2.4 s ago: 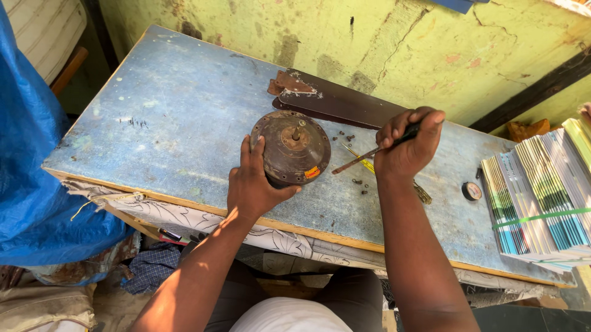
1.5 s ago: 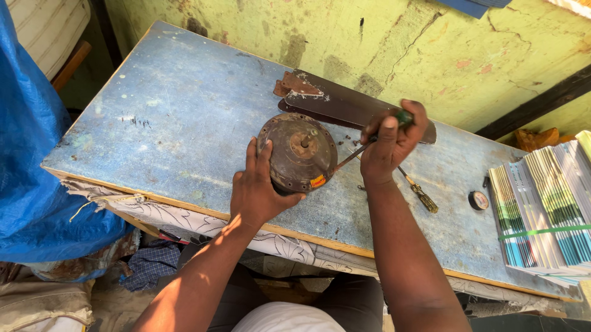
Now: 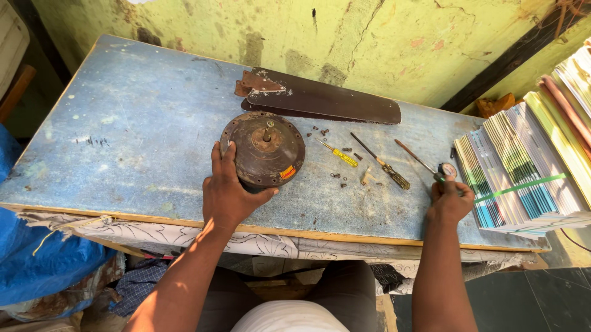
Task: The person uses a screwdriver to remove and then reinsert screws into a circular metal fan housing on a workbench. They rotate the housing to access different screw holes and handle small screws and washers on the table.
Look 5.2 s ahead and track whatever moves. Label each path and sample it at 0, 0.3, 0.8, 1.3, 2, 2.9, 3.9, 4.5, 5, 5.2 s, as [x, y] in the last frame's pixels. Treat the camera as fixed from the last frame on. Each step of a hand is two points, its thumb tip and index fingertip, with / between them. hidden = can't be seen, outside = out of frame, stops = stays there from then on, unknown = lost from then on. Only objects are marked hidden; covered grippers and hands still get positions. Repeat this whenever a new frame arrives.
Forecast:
green-handled screwdriver: [428, 167] [416, 173] [424, 182] stops
small dark screw: hidden hidden hidden hidden hidden [326, 163] [332, 160] [308, 174] [306, 168] [307, 166]
left hand: [274, 193]/[228, 143] [274, 193]/[228, 142] [273, 193]/[226, 142] [274, 194]/[227, 143] [273, 194]/[227, 143] [267, 179]/[223, 149] [245, 167]/[222, 145] [248, 164]/[216, 142] [255, 166]/[222, 147] [257, 170]/[221, 147]
right hand: [450, 177]/[457, 183] [425, 180]/[436, 176] [339, 176]/[339, 170] [347, 151]/[344, 148] [365, 137]/[361, 133] [328, 167]/[329, 160] [338, 161]/[332, 159] [315, 176]/[310, 168] [309, 173]/[307, 165] [308, 169]/[309, 161]

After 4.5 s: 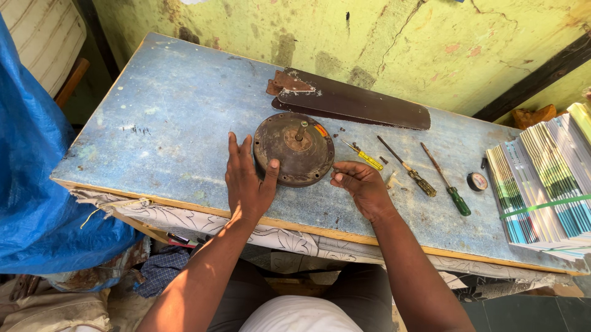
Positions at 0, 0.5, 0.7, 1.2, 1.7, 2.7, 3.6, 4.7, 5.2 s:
small dark screw: [333, 172] [331, 167] [332, 165] [330, 165] [328, 168] [322, 166] [324, 165] [326, 164] hidden
right hand: [340, 175]/[336, 167] [334, 172]/[332, 164] [334, 168]/[335, 160] [332, 169]/[333, 162] [330, 168]/[336, 167] [322, 168]/[330, 167] [325, 164]/[337, 165] [335, 157]/[344, 161] [374, 160]/[376, 158]

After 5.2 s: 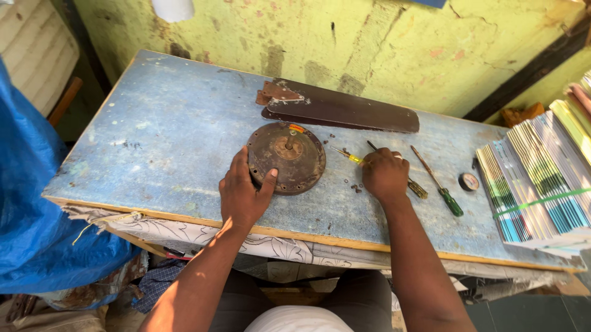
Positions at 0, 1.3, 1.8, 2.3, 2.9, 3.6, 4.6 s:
small yellow screwdriver: [354, 159] [338, 149] [331, 153] [331, 147] [331, 151] stops
right hand: [365, 162]/[366, 161] [351, 149]/[350, 133] [343, 153]/[338, 143] [338, 149]/[333, 132] [334, 149]/[331, 133] [334, 160]/[327, 143] [339, 160]/[332, 139]

